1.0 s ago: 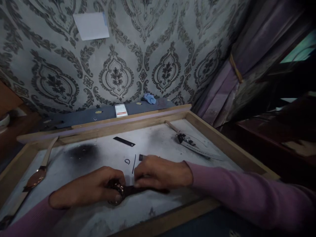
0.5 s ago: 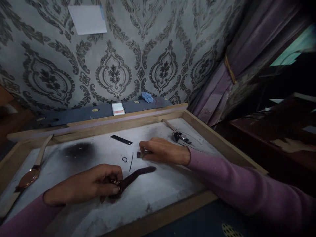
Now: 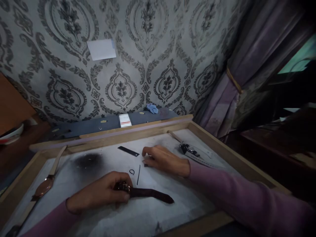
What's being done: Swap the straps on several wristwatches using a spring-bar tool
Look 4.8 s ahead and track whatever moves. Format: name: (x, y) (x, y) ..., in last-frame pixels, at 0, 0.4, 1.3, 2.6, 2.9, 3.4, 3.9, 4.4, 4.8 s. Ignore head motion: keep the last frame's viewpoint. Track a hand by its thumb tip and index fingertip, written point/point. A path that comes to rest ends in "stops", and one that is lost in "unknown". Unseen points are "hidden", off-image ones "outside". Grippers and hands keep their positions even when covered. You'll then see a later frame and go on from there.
wristwatch with dark brown strap: (133, 192) (134, 185) (130, 179) (133, 176) stops
thin metal spring-bar tool: (150, 156) (138, 149) (139, 172) (139, 168) (139, 166) (134, 170) stops
left hand: (133, 199)/(130, 195) (132, 196)/(130, 190) (134, 183)/(129, 183) (127, 169)/(131, 174) (130, 176)/(128, 175) (130, 176)/(127, 175) (130, 174)/(128, 174) stops
right hand: (144, 161)/(143, 156) (137, 154)/(136, 151) (130, 182)/(135, 184) (132, 178)/(135, 178) (133, 173)/(133, 176) (133, 174)/(132, 181) stops

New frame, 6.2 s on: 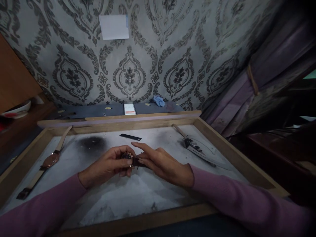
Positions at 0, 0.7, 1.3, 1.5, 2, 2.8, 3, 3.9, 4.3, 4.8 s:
wristwatch with dark brown strap: (135, 161) (134, 165) (130, 159) (129, 158) (125, 153) (129, 158) (130, 159) (125, 152) stops
thin metal spring-bar tool: hidden (134, 158) (134, 157) (135, 156) (138, 154) (133, 157) (135, 157) (133, 150) stops
left hand: (136, 161)/(135, 159) (134, 159)/(128, 160) (130, 153)/(125, 154) (129, 151)/(124, 152) (125, 147)/(121, 149) (131, 154)/(127, 155) (131, 154)/(128, 155) (125, 147)/(122, 149) stops
right hand: (140, 161)/(130, 144) (136, 157)/(130, 143) (137, 151)/(140, 165) (138, 153)/(135, 158) (144, 171)/(129, 151) (129, 160)/(135, 168) (130, 159)/(137, 169) (139, 147)/(130, 149) (137, 148)/(127, 149) (141, 154)/(132, 146)

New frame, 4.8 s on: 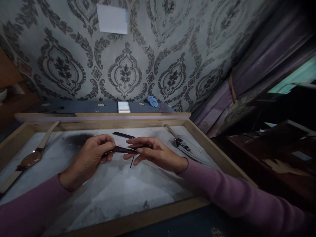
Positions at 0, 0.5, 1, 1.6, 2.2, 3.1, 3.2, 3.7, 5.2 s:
wristwatch with dark brown strap: (119, 149) (122, 151) (122, 149) (121, 149) (121, 151) (119, 153) (121, 155) (124, 158) (128, 156)
thin metal spring-bar tool: (129, 148) (130, 150) hidden hidden (137, 151) (129, 153) (128, 155) (128, 155) (132, 153)
left hand: (118, 144)/(114, 147) (122, 146)/(118, 150) (121, 144)/(116, 148) (119, 143)/(115, 147) (119, 146)/(114, 150) (120, 149)/(116, 153) (121, 149)/(117, 153) (127, 153)/(122, 158) (129, 153)/(122, 156)
right hand: (137, 151)/(127, 144) (133, 152)/(129, 149) (139, 137)/(131, 146) (142, 152)/(141, 153) (143, 154)/(141, 155) (134, 157)/(132, 156) (132, 158)/(132, 158) (129, 157)/(129, 165) (135, 154)/(136, 165)

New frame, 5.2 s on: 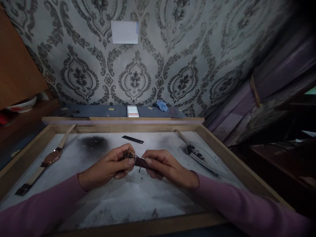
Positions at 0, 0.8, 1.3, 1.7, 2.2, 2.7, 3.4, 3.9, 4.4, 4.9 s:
right hand: (144, 159)/(145, 170) (142, 158)/(140, 169) (142, 157)/(135, 165) (142, 159)/(137, 168) (142, 159)/(139, 170) (142, 160)/(142, 173) (142, 164)/(142, 174) (145, 162)/(139, 168) (144, 158)/(137, 167) (144, 160)/(141, 170)

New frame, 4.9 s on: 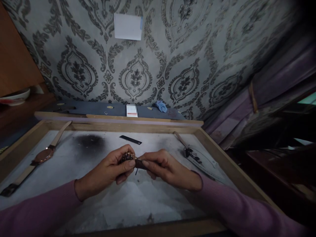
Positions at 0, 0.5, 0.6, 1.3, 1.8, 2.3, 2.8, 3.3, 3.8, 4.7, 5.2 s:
wristwatch with dark brown strap: (137, 162) (136, 163) (136, 163) (136, 166) (136, 169) (137, 173) (136, 174) (136, 175) (136, 169) (136, 164) (137, 162)
thin metal spring-bar tool: (139, 159) (139, 160) (138, 160) (139, 161) (138, 166) (139, 169) (138, 171) (139, 173) (140, 167) (139, 160) (140, 159)
left hand: (138, 159)/(133, 164) (138, 161)/(132, 166) (137, 160)/(131, 165) (139, 163)/(132, 167) (138, 168)/(132, 172) (138, 171)/(132, 173) (138, 175)/(130, 178) (139, 177)/(131, 178) (135, 167)/(135, 172) (134, 161)/(133, 167) (134, 159)/(132, 166)
right hand: (142, 163)/(138, 173) (142, 164)/(138, 174) (142, 164)/(138, 173) (142, 166)/(140, 176) (140, 171)/(145, 182) (144, 175)/(149, 186) (141, 176)/(148, 188) (144, 179)/(152, 191) (143, 171)/(140, 178) (142, 165)/(142, 170) (144, 161)/(144, 168)

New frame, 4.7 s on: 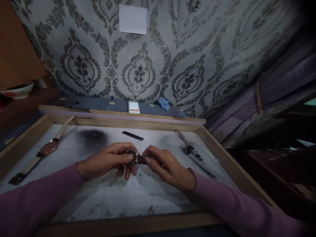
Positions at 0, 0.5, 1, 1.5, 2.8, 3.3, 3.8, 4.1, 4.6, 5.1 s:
wristwatch with dark brown strap: (139, 159) (140, 157) (139, 152) (140, 154) (138, 152) (137, 149) (139, 149) (137, 148) stops
thin metal spring-bar tool: (142, 155) (143, 153) (144, 149) (146, 150) (145, 150) (162, 137) (161, 139) (160, 139) (150, 145) (146, 147)
left hand: (137, 155)/(136, 161) (137, 153)/(135, 160) (136, 149)/(141, 143) (137, 162)/(140, 149) (137, 154)/(137, 148) (136, 150)/(137, 147) (136, 150)/(132, 153) stops
right hand: (145, 159)/(145, 164) (147, 155)/(147, 163) (146, 151)/(143, 155) (145, 148)/(146, 153) (145, 148)/(146, 152) (161, 130)/(160, 136) (161, 129)/(159, 134) (160, 128)/(157, 135) (149, 140)/(146, 149) (145, 149)/(144, 153)

